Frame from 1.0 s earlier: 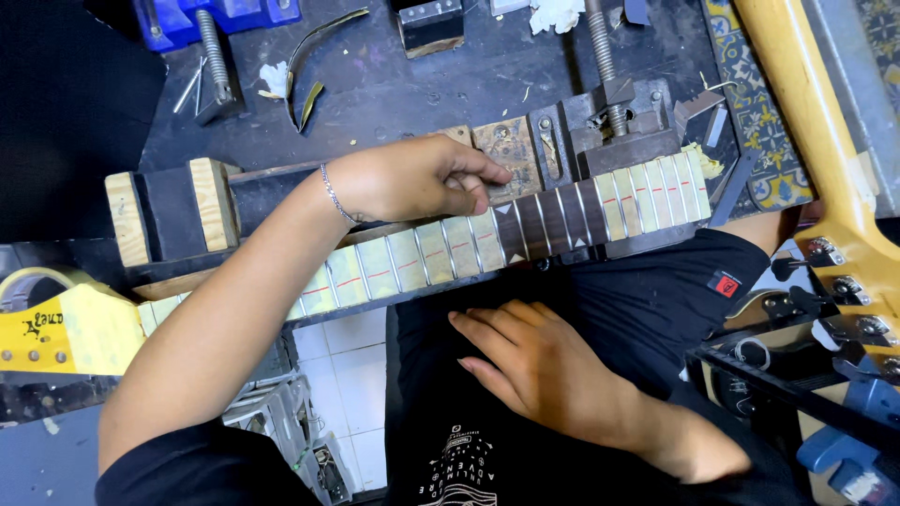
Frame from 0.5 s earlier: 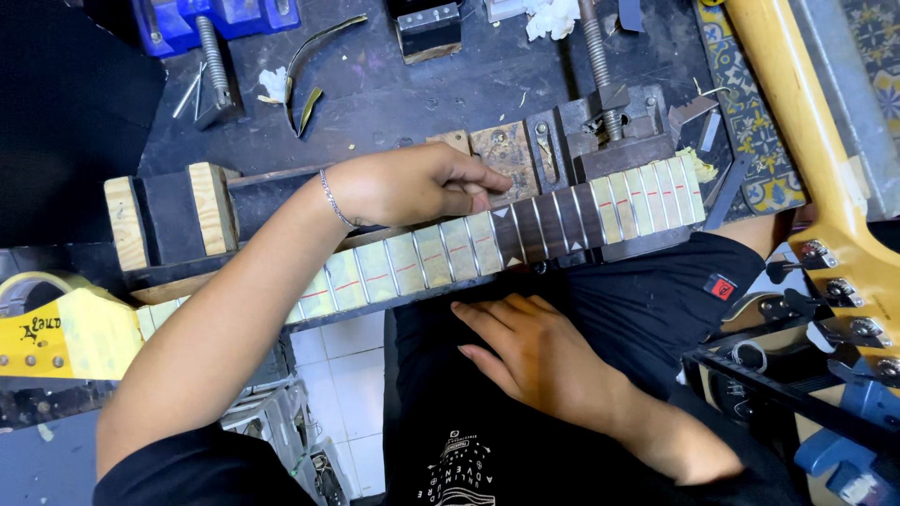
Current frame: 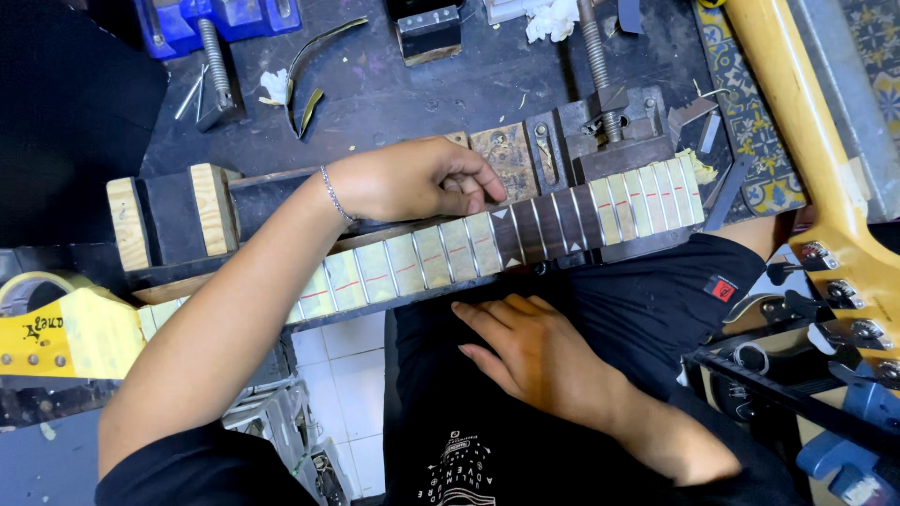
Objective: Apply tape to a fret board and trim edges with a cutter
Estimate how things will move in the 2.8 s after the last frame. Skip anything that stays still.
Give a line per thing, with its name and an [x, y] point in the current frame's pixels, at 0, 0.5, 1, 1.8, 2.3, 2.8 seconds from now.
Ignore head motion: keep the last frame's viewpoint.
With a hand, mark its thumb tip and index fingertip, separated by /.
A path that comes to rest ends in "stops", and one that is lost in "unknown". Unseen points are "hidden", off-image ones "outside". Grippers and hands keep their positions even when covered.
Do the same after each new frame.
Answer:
left hand: [477, 207]/[499, 205] [473, 203]/[474, 208] [470, 195]/[485, 198] [484, 212]/[494, 193] [478, 208]/[489, 196] [474, 202]/[483, 188]

